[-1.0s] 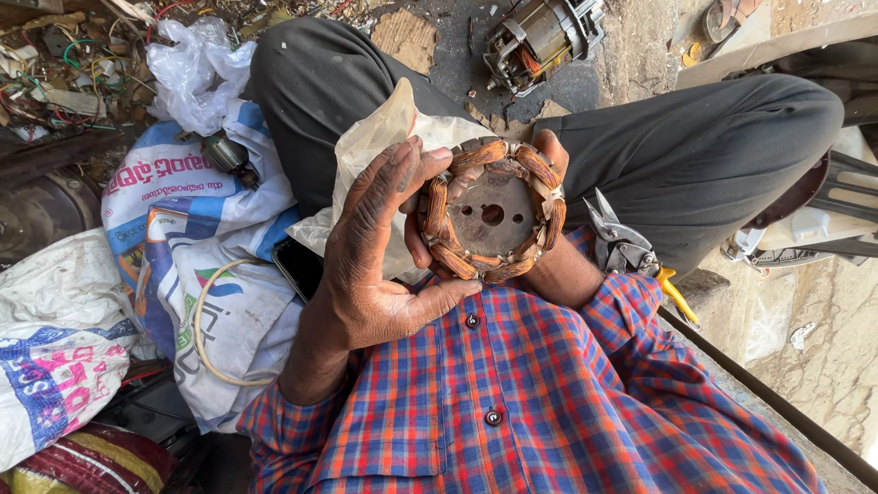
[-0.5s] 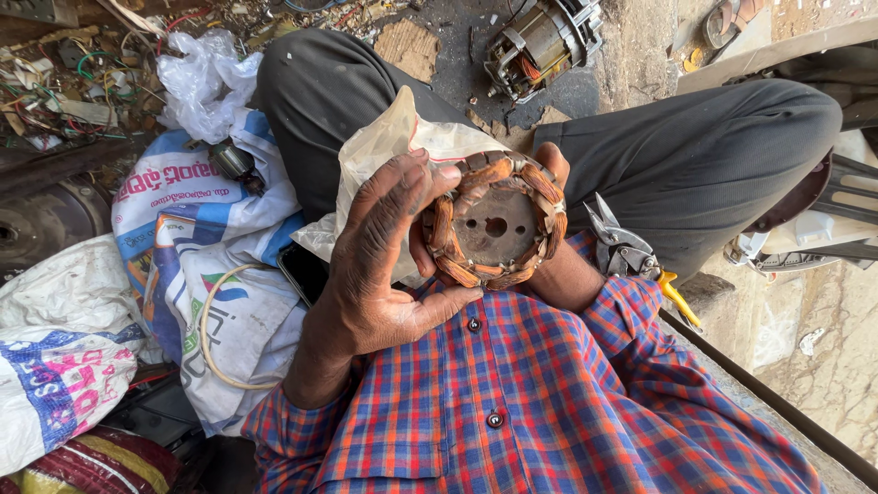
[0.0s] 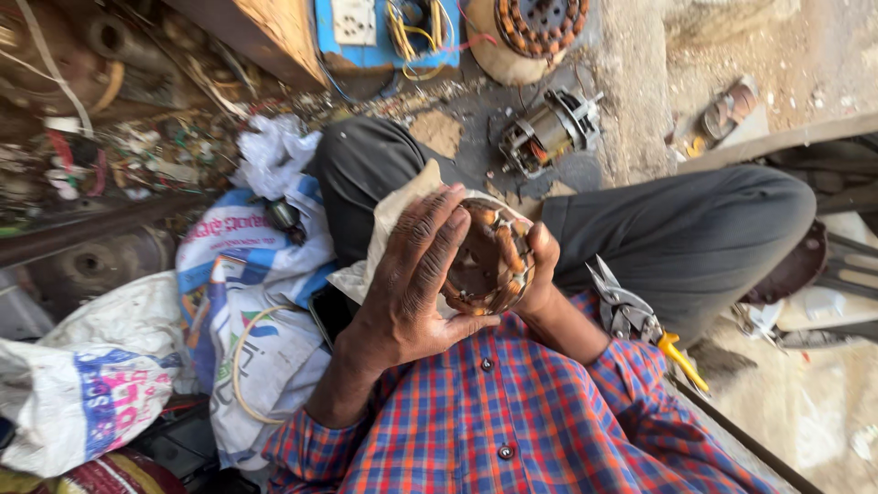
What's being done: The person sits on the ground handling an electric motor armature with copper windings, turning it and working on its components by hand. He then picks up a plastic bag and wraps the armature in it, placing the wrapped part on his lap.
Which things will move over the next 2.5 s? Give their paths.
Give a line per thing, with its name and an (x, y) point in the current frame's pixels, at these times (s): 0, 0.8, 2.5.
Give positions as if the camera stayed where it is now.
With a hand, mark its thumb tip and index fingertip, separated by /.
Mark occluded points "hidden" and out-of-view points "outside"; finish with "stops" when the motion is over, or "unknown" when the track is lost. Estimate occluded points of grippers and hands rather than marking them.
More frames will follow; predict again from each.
copper-wound motor armature: (483, 257) (373, 236) hidden
translucent off-white plastic bag: (398, 220) (398, 220) (501, 101)
left hand: (498, 324)/(460, 217) (268, 244)/(373, 158) unknown
right hand: (559, 224)/(467, 208) (565, 206)/(542, 171) (484, 225)/(477, 136)

